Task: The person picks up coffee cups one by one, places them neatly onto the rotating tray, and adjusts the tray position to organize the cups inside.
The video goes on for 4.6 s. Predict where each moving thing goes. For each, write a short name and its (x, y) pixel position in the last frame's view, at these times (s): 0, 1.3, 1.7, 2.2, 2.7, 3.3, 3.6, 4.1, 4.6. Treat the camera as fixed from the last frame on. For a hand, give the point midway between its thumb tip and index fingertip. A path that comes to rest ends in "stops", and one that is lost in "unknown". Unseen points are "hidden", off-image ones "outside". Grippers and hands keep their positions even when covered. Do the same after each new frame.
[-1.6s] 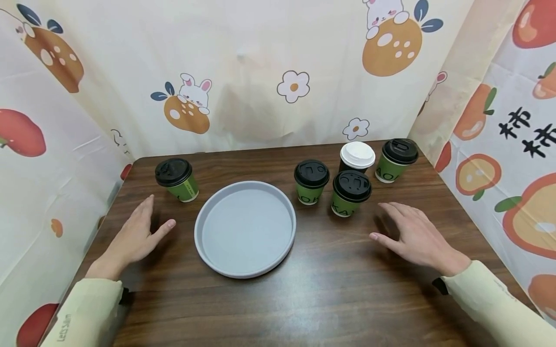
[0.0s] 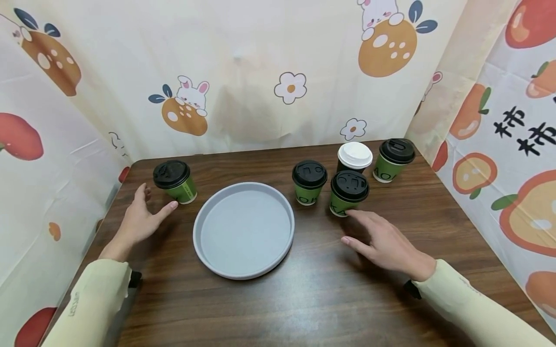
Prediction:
green coffee cup with black lid: (175, 182) (175, 182) (175, 182) (176, 182) (177, 181) (180, 181) (182, 180) (190, 183) (199, 189)
left hand: (156, 192) (160, 183) (166, 181) (176, 183) (176, 183) (181, 184) (182, 183) (192, 187) (201, 195)
right hand: (347, 227) (320, 225) (318, 224) (313, 225) (307, 223) (303, 218) (299, 217) (296, 216) (293, 215)

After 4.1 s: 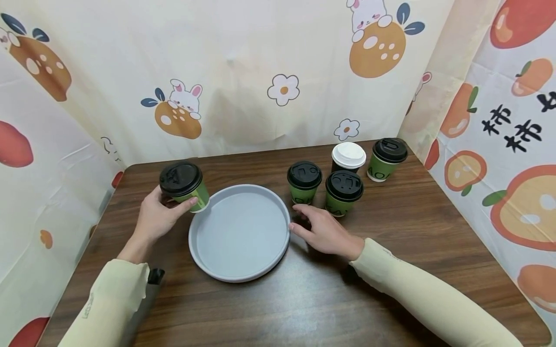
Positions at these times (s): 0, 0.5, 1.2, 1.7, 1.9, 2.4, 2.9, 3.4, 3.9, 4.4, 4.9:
green coffee cup with black lid: (184, 186) (193, 192) (207, 200) (213, 207) (215, 210) (221, 217) (226, 227) (232, 239) (233, 245) (236, 249) (237, 252)
left hand: (186, 191) (196, 198) (209, 208) (215, 213) (217, 216) (223, 224) (229, 236) (234, 246) (236, 252) (238, 256) (240, 260)

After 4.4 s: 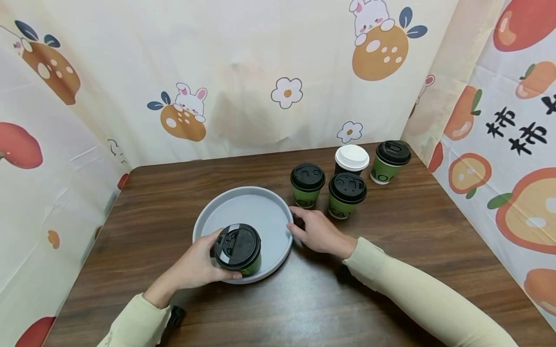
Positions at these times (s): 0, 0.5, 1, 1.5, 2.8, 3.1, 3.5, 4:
left hand: (241, 257) (243, 261) (243, 262) (237, 260) (204, 229) (193, 221) (186, 216) (186, 216)

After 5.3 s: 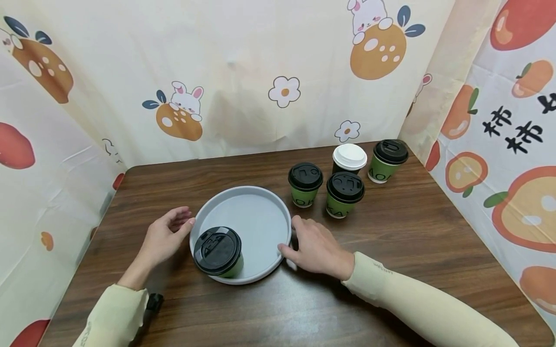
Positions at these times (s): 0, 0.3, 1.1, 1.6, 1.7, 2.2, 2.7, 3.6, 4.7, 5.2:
green coffee cup with black lid: (219, 253) (217, 251) (212, 250) stops
right hand: (286, 241) (285, 245) (283, 251) (286, 251) (286, 251) (287, 252) (297, 240) (324, 218) (346, 192) (354, 189)

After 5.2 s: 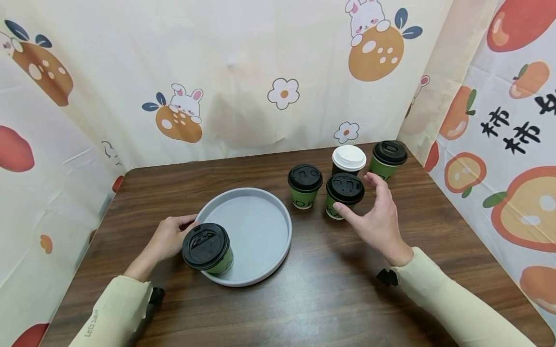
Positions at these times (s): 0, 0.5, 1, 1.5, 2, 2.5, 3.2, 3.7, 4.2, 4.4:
green coffee cup with black lid: (344, 196) (344, 196) (344, 195) (344, 196) (344, 196) (343, 197) (340, 200) (336, 200) (331, 201) (328, 202)
right hand: (353, 190) (354, 194) (349, 197) (343, 198) (345, 199) (343, 200) (341, 202) (338, 203) (331, 206) (328, 207)

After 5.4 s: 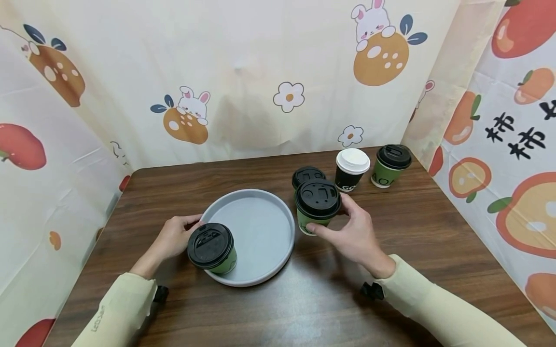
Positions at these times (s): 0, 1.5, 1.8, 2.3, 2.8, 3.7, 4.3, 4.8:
green coffee cup with black lid: (317, 206) (288, 221) (283, 223) (279, 225) (274, 227) (266, 232) (260, 243) (257, 248)
right hand: (318, 211) (287, 226) (283, 229) (279, 232) (274, 233) (266, 241) (260, 250) (257, 254)

